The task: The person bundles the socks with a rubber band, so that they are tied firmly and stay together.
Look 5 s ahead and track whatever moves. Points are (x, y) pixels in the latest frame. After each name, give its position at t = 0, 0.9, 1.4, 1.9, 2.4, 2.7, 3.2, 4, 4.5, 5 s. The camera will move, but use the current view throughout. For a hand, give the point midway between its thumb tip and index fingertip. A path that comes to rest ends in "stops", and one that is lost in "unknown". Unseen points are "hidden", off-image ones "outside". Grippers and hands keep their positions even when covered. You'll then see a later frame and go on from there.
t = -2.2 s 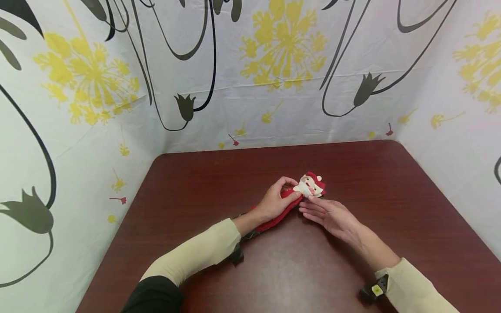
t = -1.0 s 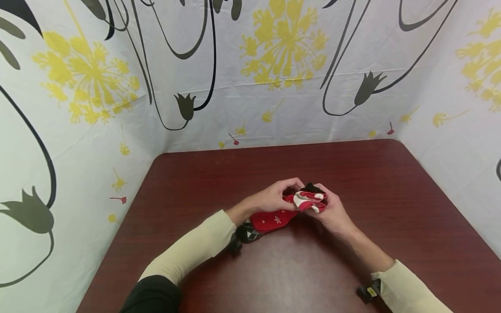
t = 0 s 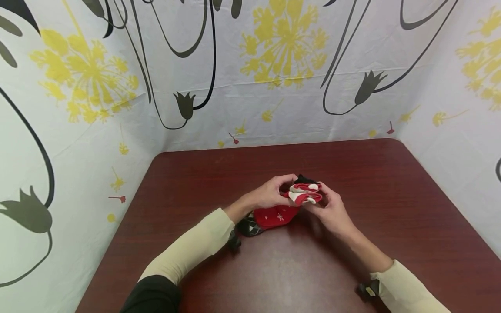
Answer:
left hand: (305, 197) (303, 201) (309, 191) (307, 190) (306, 194) (305, 195) (305, 190) (310, 183) (309, 192) (314, 190)

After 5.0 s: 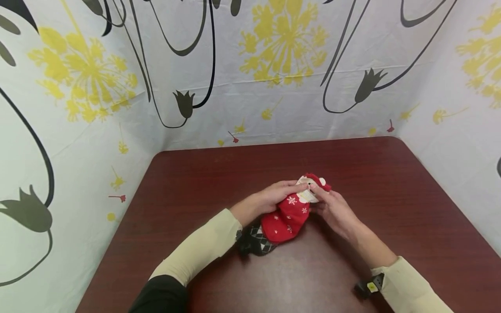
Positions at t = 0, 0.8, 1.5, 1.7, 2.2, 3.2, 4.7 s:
stack of red Santa and black argyle socks: (290, 216) (290, 222) (288, 218) (288, 216) (286, 213) (283, 199) (278, 194)
left hand: (313, 189) (303, 215) (281, 218) (274, 215) (264, 216) (257, 192) (250, 188)
right hand: (312, 187) (320, 189) (325, 189) (325, 190) (328, 191) (329, 185) (324, 182)

